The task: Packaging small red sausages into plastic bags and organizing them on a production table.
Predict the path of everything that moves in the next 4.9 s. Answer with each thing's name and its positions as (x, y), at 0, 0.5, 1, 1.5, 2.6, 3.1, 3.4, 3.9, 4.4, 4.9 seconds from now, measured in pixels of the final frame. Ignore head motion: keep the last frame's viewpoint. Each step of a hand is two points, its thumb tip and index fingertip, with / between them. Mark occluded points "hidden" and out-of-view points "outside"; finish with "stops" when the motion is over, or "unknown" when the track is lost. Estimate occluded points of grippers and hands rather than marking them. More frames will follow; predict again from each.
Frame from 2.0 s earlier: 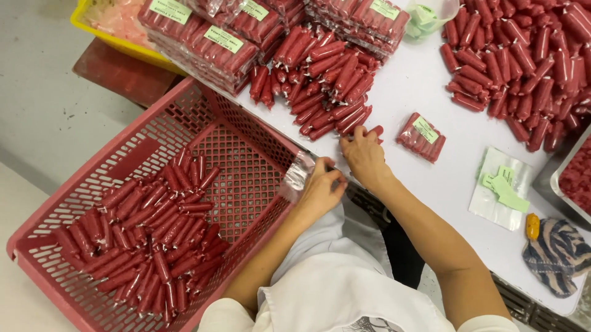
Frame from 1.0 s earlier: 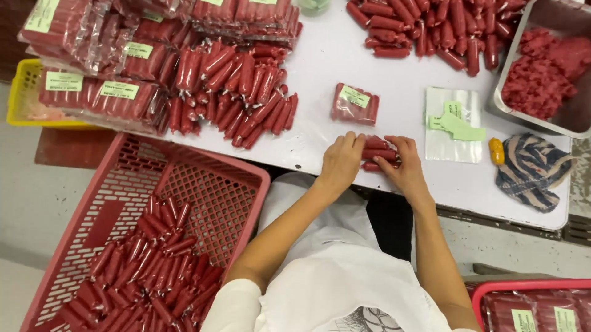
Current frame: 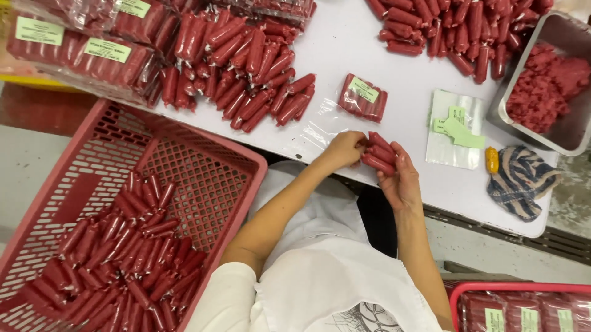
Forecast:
clear plastic sausage bag: (319, 134) (323, 135) (342, 148) (368, 162) (371, 157) (375, 158) (355, 153) (359, 151) (351, 145) (343, 149)
handful of red sausages: (380, 154) (381, 156) (347, 147) (367, 161) (362, 152) (369, 155) (353, 154) (359, 151) (350, 144) (342, 146)
single red sausage: hidden hidden hidden hidden (421, 184) (426, 185) (377, 155) hidden hidden hidden
left hand: (365, 148)/(367, 146) (367, 145)/(369, 144) (380, 163)/(383, 159) (360, 157)/(367, 149) (300, 124)/(305, 107) (381, 155)/(382, 140) (347, 149)/(348, 140) (360, 149)/(364, 132) (370, 171)/(374, 166) (348, 190)/(349, 182)
right hand: (396, 156)/(393, 144) (377, 157)/(386, 144) (371, 169)/(371, 163) (365, 175)/(374, 155) (425, 180)/(418, 174) (437, 188)/(436, 185) (386, 158)/(381, 158) (365, 172)/(368, 168) (369, 167)/(374, 148) (341, 170)/(349, 144)

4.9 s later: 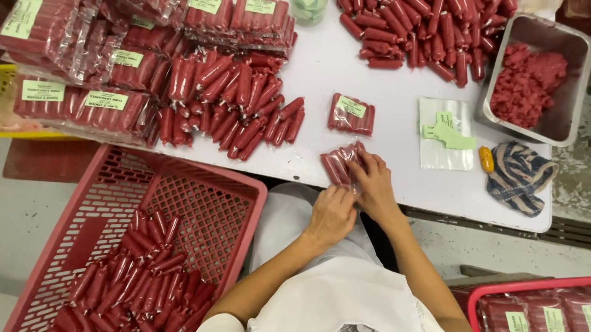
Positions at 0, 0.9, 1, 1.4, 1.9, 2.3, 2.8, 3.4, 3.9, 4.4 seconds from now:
clear plastic sausage bag: (343, 167) (351, 161) (351, 162) (349, 164) (343, 160) (344, 159) (350, 156) (348, 162) (351, 161) (344, 159)
handful of red sausages: (342, 164) (350, 157) (350, 157) (347, 158) (342, 158) (343, 156) (348, 152) (346, 158) (350, 155) (343, 155)
green paper label: (460, 142) (456, 141) (455, 142) (454, 150) (391, 199) (377, 212) (371, 211) (356, 173) (354, 163) hidden
left hand: (353, 206)/(353, 198) (361, 195)/(367, 186) (363, 199)/(367, 192) (361, 203)/(365, 199) (377, 194)/(375, 171) (370, 203)/(376, 197) (371, 199)/(373, 196) (370, 194)/(373, 191) (346, 174)/(342, 170) (390, 170)/(389, 167)
right hand: (343, 187)/(348, 162) (462, 153)/(463, 151) (463, 154)/(463, 153) (453, 158)/(455, 157) (392, 198)/(389, 194) (380, 209)/(377, 206) (368, 214)/(369, 209) (363, 173)/(361, 182) (363, 172)/(361, 166) (373, 206)/(366, 202)

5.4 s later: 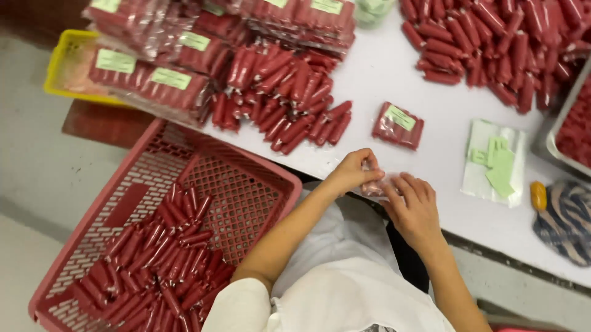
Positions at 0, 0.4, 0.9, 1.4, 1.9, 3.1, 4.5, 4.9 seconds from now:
clear plastic sausage bag: (380, 188) (393, 179) (403, 123) stops
handful of red sausages: (378, 188) (393, 179) (403, 125) stops
clear plastic sausage bag: hidden hidden hidden (495, 162) (495, 162) (299, 213) (318, 146) (349, 162)
handful of red sausages: hidden hidden hidden hidden hidden (275, 95) (394, 147) (405, 197)
left hand: (381, 176)/(375, 168) (375, 182)/(378, 172) (396, 114)/(393, 99) (411, 179)/(420, 173) (482, 196)/(495, 183) (299, 226)/(295, 223) (353, 190)/(354, 189) (387, 174)/(390, 176)
right hand: (388, 197)/(389, 186) (394, 187)/(399, 169) (420, 128)/(430, 116) (476, 195)/(481, 190) (545, 213)/(540, 207) (291, 106)/(282, 96) (425, 140)/(418, 126) (402, 206)/(416, 196)

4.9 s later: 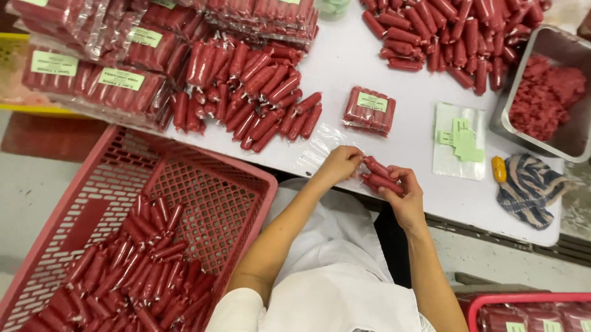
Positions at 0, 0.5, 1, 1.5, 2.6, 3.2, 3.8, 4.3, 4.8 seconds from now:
clear plastic sausage bag: (323, 150) (337, 151) (352, 165) (386, 180) (376, 174) (384, 167) (378, 170) stops
handful of red sausages: (380, 176) (386, 172) (353, 167) (385, 180) (373, 172) (381, 166) (378, 169) stops
single red sausage: hidden hidden hidden hidden (303, 107) (433, 189) (386, 176) hidden hidden
left hand: (361, 159)/(364, 161) (379, 168)/(383, 166) (391, 185)/(393, 185) (382, 172)/(387, 164) (328, 110)/(334, 106) (444, 198)/(443, 182) (361, 171)/(360, 154) (364, 171)/(359, 155) (358, 166)/(358, 151)
right hand: (379, 188)/(390, 177) (379, 181)/(383, 165) (373, 192)/(376, 173) (378, 193)/(392, 168) (398, 187)/(390, 174) (448, 203)/(454, 188) (391, 177)/(392, 174) (391, 196)/(388, 187) (394, 192)/(391, 180)

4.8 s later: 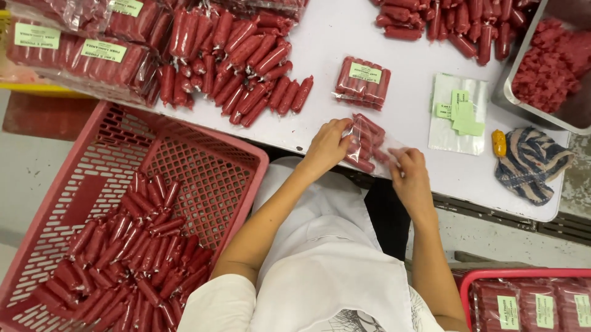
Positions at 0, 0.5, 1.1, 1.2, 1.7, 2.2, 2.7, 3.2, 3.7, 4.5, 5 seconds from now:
clear plastic sausage bag: (367, 144) (358, 137) (350, 138) (348, 137) (351, 129) (353, 132) (364, 139) (366, 135) (364, 137) (353, 134) (356, 141)
handful of red sausages: (365, 143) (356, 133) (350, 135) (347, 135) (350, 127) (353, 128) (363, 135) (365, 132) (363, 135) (352, 131) (355, 138)
green paper label: hidden hidden (471, 124) (471, 124) (471, 124) (471, 124) (471, 124) (466, 129) (441, 154) (390, 186) (368, 152)
left hand: (350, 138)/(351, 124) (389, 178)/(389, 148) (343, 181)/(344, 167) (346, 184)/(346, 177) (359, 157)/(361, 151) (342, 129)/(340, 113) (347, 134)/(353, 120) (398, 182)/(402, 168) (429, 158)/(433, 135) (380, 183)/(376, 166) (385, 176)/(384, 173)
right hand: (387, 166)/(384, 153) (394, 174)/(398, 172) (344, 161)/(359, 133) (347, 155)/(357, 131) (368, 152)/(370, 139) (381, 160)/(374, 138) (449, 149)/(449, 144) (457, 135)/(463, 132) (460, 152)/(456, 147) (393, 187)/(392, 190) (372, 153)/(370, 156)

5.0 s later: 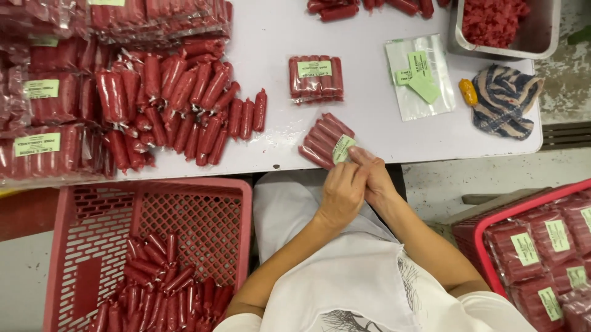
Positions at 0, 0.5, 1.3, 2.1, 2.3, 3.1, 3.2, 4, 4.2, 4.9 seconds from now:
clear plastic sausage bag: (329, 142) (333, 140) (349, 159) (333, 146) (323, 138) (318, 73) (312, 74) stops
handful of red sausages: (326, 140) (330, 136) (347, 163) (333, 146) (323, 139) (318, 75) (312, 75) stops
green paper label: (344, 149) (336, 142) (352, 160) hidden hidden (315, 67) stops
left hand: (366, 173)/(365, 169) (329, 157)/(329, 149) (352, 119)/(350, 118) (325, 145)/(316, 141) (326, 140)/(315, 126) (301, 74)/(288, 56) (327, 132)/(317, 112) (363, 234)/(367, 226) (366, 224)/(378, 218) (368, 211)/(378, 199)
right hand: (348, 148)/(348, 151) (345, 140)/(343, 138) (382, 156)/(389, 146) (340, 162)/(335, 153) (336, 149)/(328, 134) (343, 80)/(340, 64) (360, 126)/(357, 115) (392, 303)/(389, 296) (361, 248)/(352, 241) (352, 230)/(351, 234)

